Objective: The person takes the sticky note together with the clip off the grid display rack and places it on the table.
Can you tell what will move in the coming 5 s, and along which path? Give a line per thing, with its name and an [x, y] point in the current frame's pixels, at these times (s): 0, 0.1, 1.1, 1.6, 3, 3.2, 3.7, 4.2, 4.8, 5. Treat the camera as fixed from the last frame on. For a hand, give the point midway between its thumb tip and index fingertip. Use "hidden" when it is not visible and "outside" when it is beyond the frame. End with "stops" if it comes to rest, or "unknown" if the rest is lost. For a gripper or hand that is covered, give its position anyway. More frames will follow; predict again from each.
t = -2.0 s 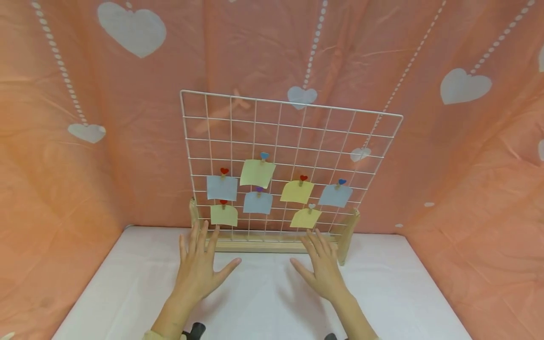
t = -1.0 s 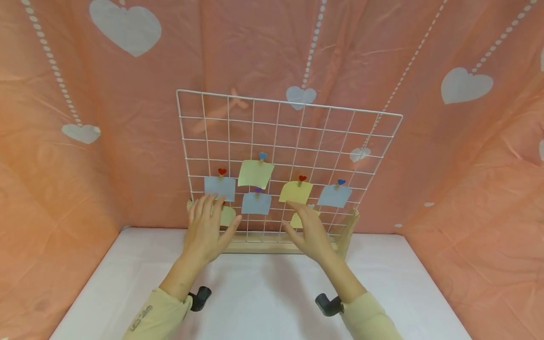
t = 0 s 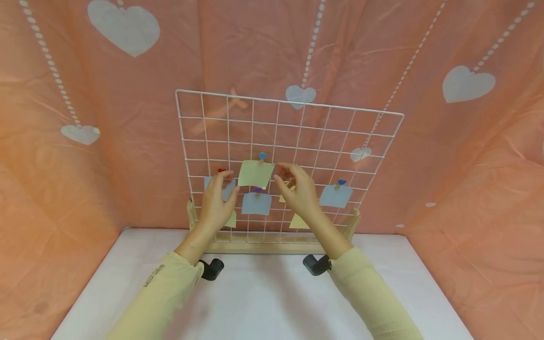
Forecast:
green sticky note: [256, 175] [256, 175] [255, 175] [256, 176] [246, 198] [245, 202] [239, 214] [237, 221] [229, 235] [225, 240]
light blue heart clip: [263, 159] [263, 159] [261, 158] [263, 159] [283, 179] [288, 181] [305, 197] [315, 209] [320, 229] [323, 234]
left hand: [233, 180] [234, 179] [240, 173] [241, 175] [229, 196] [228, 200] [223, 212] [221, 220] [213, 234] [210, 239]
right hand: [273, 172] [271, 168] [259, 154] [259, 156] [282, 174] [288, 178] [304, 194] [313, 207] [319, 227] [321, 233]

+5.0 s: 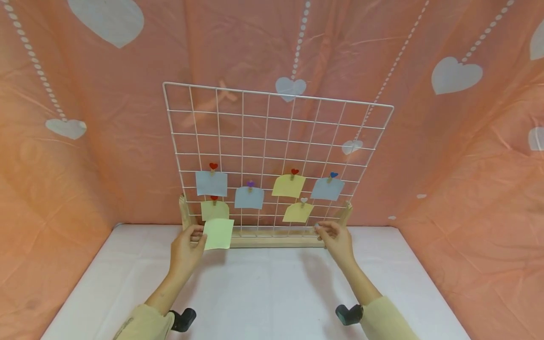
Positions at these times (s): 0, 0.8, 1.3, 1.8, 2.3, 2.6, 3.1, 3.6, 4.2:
green sticky note: [218, 234] [210, 246] [206, 252] [198, 259] [190, 267] [187, 270] [183, 276] stops
light blue heart clip: [315, 228] [321, 245] [323, 252] [327, 262] [331, 269] [334, 272] stops
left hand: [202, 233] [194, 245] [190, 251] [182, 259] [172, 265] [168, 266] [166, 273] stops
right hand: [314, 226] [319, 243] [322, 249] [327, 258] [333, 265] [336, 267] stops

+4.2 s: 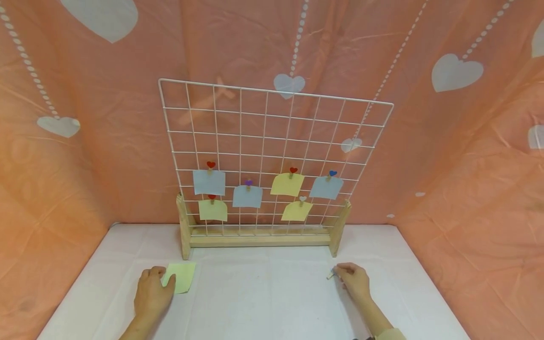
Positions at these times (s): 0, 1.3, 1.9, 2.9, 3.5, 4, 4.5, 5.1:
left hand: [165, 274] [179, 240] [182, 230] [186, 215] [188, 206] [189, 200] [191, 192] [191, 187]
right hand: [334, 268] [300, 238] [287, 227] [259, 211] [242, 201] [232, 192] [217, 179] [207, 165]

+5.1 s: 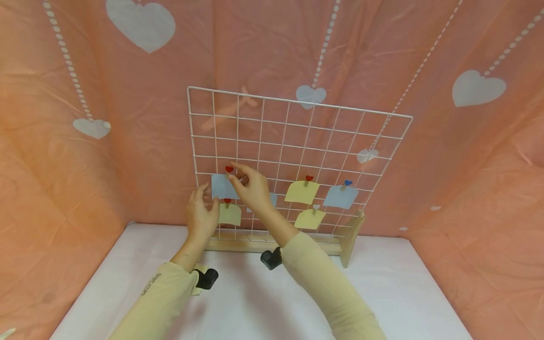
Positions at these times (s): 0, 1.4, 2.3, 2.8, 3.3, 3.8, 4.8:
blue sticky note: [224, 187] [223, 190] [221, 205] [223, 216] [220, 226] [221, 233] [222, 249]
red heart clip: [229, 171] [228, 173] [246, 192] [264, 202] [278, 214] [292, 230] [310, 255]
left hand: [209, 190] [209, 193] [204, 208] [205, 219] [203, 228] [204, 236] [206, 252]
right hand: [225, 169] [224, 168] [245, 189] [263, 200] [279, 212] [293, 226] [310, 253]

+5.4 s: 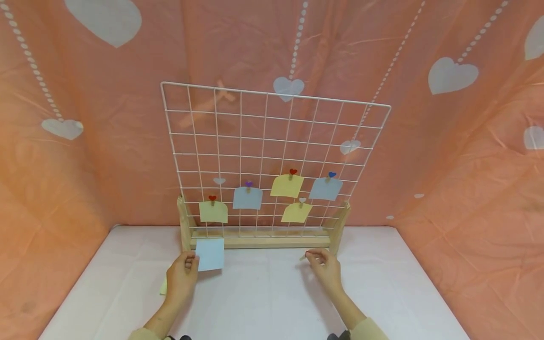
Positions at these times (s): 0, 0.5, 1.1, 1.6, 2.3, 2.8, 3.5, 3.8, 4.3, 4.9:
blue sticky note: [210, 254] [213, 263] [217, 269] [220, 273] [226, 275] stops
red heart clip: [304, 257] [313, 262] [317, 267] [319, 270] stops
left hand: [194, 257] [196, 266] [202, 272] [204, 277] [203, 272] [209, 243] [221, 215] [224, 209] [228, 202] [234, 198]
right hand: [304, 254] [312, 259] [319, 263] [321, 267] [323, 262] [307, 241] [285, 215] [276, 208] [264, 197] [248, 185]

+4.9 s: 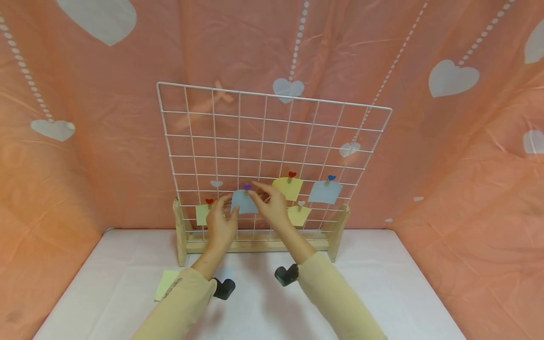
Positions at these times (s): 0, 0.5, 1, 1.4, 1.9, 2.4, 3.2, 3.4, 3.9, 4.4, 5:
blue sticky note: [245, 202] [245, 203] [243, 204] [244, 212] [241, 227] [243, 241] [243, 250] [243, 252] [246, 257] [247, 262] [251, 269]
purple heart clip: [246, 190] [248, 190] [247, 191] [253, 192] [268, 209] [282, 228] [300, 242] [307, 245] [321, 254] [331, 263] [342, 274]
left hand: [232, 201] [233, 200] [231, 200] [228, 209] [226, 224] [228, 239] [229, 248] [229, 250] [232, 255] [234, 259] [238, 266]
right hand: [246, 187] [244, 185] [245, 187] [250, 190] [269, 208] [282, 226] [300, 241] [307, 244] [321, 254] [332, 262] [342, 273]

